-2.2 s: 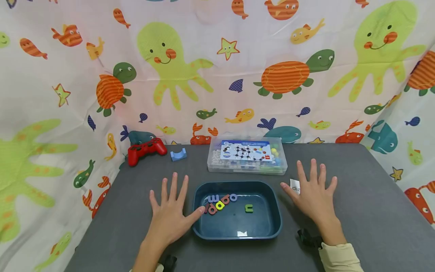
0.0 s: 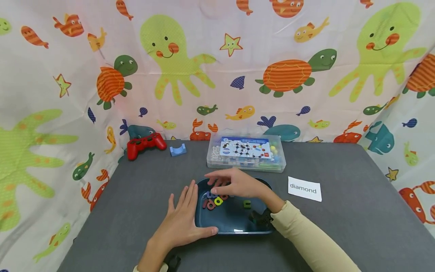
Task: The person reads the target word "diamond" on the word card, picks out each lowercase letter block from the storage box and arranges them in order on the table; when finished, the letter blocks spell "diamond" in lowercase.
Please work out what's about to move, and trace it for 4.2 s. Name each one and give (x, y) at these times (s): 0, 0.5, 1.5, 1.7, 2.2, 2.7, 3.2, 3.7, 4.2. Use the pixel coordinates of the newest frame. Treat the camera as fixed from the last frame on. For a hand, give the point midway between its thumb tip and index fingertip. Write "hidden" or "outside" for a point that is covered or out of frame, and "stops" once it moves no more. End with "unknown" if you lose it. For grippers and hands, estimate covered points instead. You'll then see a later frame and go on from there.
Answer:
reddish-brown letter d block: (211, 205) (211, 205) hidden hidden hidden hidden (214, 195) (220, 185) (237, 177)
right hand: (211, 183) (208, 200) (210, 204) (209, 203) (210, 204) (210, 202) (212, 195) (219, 186) (236, 178)

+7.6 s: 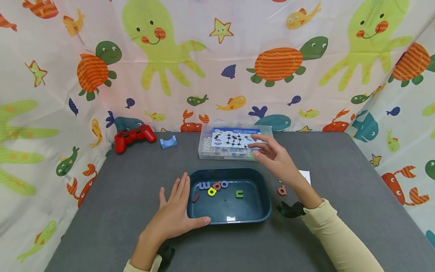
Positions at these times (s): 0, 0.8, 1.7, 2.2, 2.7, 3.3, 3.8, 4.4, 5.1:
dark red letter i block: (196, 198) (196, 198) hidden hidden hidden hidden (201, 185) (219, 179) (256, 172)
right hand: (253, 145) (203, 162) (195, 193) (192, 194) (194, 195) (198, 194) (204, 187) (220, 178) (255, 174)

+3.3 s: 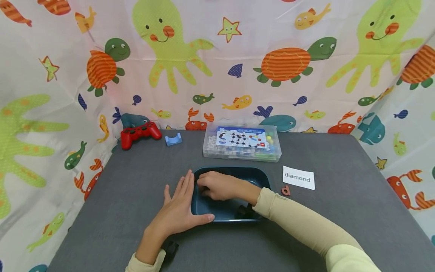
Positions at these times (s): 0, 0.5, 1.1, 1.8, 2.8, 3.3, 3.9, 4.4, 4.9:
dark red letter i block: hidden (206, 183) (224, 177) (261, 171) (296, 190) (293, 188) stops
right hand: (203, 192) (209, 185) (225, 177) (259, 173) (294, 190) (291, 188) (291, 188) (291, 188) (293, 185)

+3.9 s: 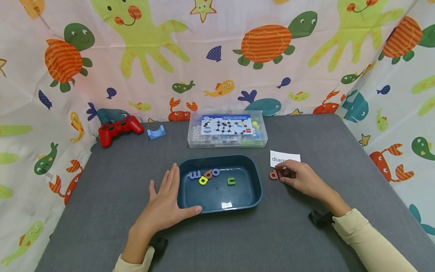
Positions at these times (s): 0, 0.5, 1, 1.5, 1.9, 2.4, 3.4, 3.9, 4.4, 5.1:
right hand: (278, 174) (278, 174) (280, 170) (270, 141) (241, 139) (210, 145) (195, 179) (196, 180) (197, 182) (199, 187)

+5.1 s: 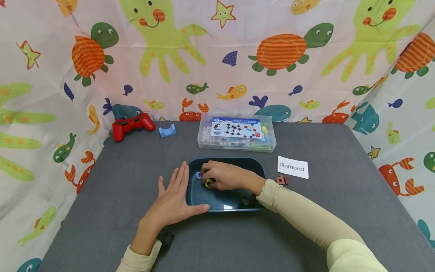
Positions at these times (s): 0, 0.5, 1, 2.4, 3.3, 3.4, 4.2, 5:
yellow letter a block: (209, 182) (208, 182) (209, 182) (214, 175) (235, 165) (239, 164) (271, 160) (295, 171)
right hand: (207, 186) (207, 186) (207, 186) (213, 177) (235, 168) (239, 166) (271, 162) (294, 174)

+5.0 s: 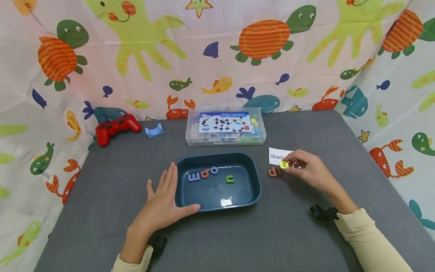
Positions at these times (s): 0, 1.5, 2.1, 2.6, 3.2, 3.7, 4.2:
right hand: (285, 166) (285, 172) (287, 167) (294, 135) (272, 111) (229, 116) (196, 141)

